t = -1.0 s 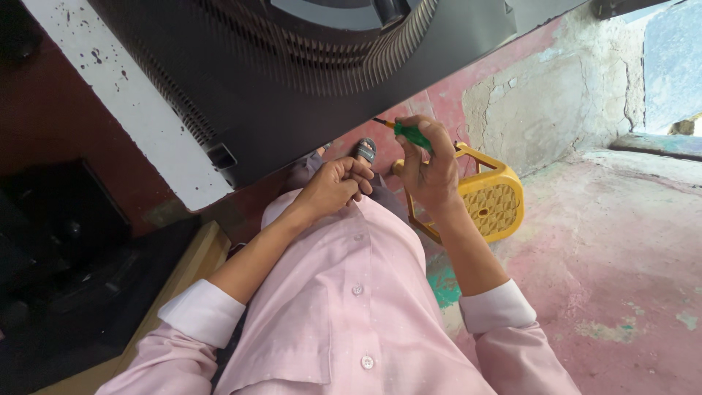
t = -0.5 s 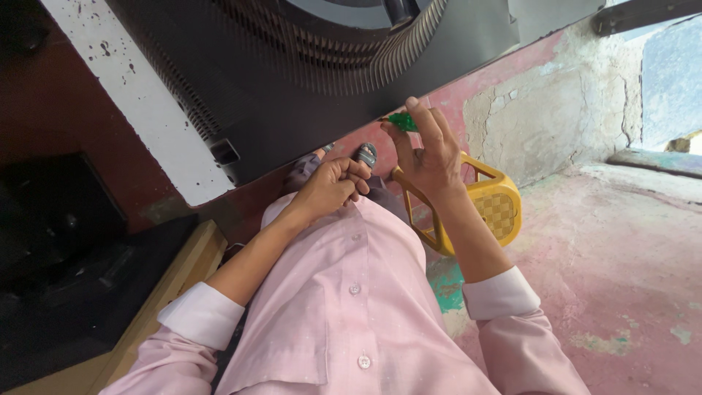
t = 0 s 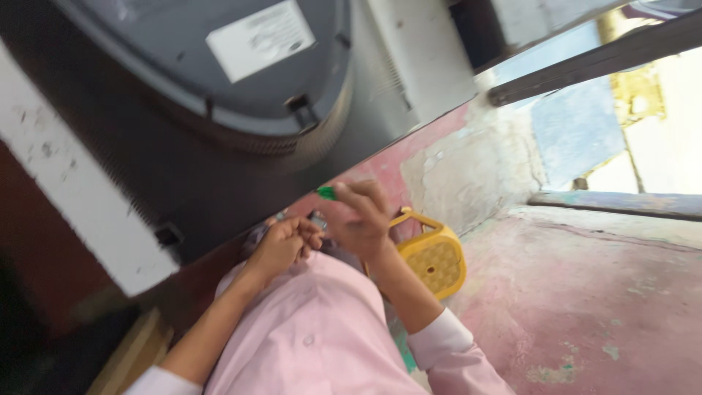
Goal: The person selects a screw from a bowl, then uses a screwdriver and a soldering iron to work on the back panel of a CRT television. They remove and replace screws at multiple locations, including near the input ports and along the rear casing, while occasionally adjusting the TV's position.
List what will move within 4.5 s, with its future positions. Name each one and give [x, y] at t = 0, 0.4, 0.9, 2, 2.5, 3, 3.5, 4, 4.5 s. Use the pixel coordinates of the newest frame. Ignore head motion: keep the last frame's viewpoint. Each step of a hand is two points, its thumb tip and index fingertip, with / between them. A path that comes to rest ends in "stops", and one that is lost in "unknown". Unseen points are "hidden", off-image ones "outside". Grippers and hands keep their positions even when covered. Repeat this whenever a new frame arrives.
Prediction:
left hand: [299, 243]/[317, 234] [299, 230]/[311, 226] [303, 207]/[309, 220] [306, 224]/[310, 231] [302, 228]/[308, 222] [309, 231]/[318, 223] [301, 241]/[314, 233] stops
right hand: [326, 205]/[338, 195] [322, 202]/[333, 198] [307, 205]/[331, 205] [309, 212]/[330, 216] [300, 216]/[324, 209] [318, 210]/[335, 208] [325, 202]/[342, 201] [325, 202]/[341, 204] [322, 206]/[340, 206]

